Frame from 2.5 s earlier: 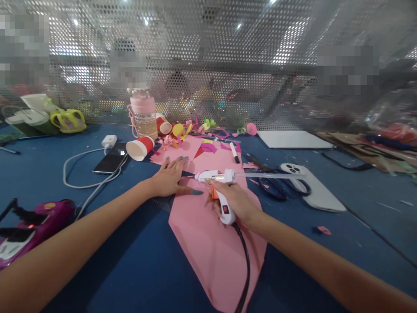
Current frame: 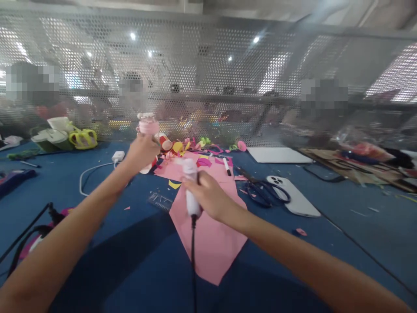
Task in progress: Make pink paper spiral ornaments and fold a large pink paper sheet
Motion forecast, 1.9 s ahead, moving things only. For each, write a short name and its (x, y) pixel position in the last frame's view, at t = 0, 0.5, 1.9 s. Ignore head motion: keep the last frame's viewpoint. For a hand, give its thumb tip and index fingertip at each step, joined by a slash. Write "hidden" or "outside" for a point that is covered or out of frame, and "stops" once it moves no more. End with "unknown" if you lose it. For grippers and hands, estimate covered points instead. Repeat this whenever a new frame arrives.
white hot glue gun: (190, 178) (149, 175) (153, 177)
large pink paper sheet: (210, 230) (210, 230) (217, 215)
left hand: (156, 145)/(157, 143) (154, 140)/(157, 139) (202, 197)/(196, 172)
right hand: (182, 176)/(184, 186) (143, 174)/(150, 170) (209, 192)/(201, 177)

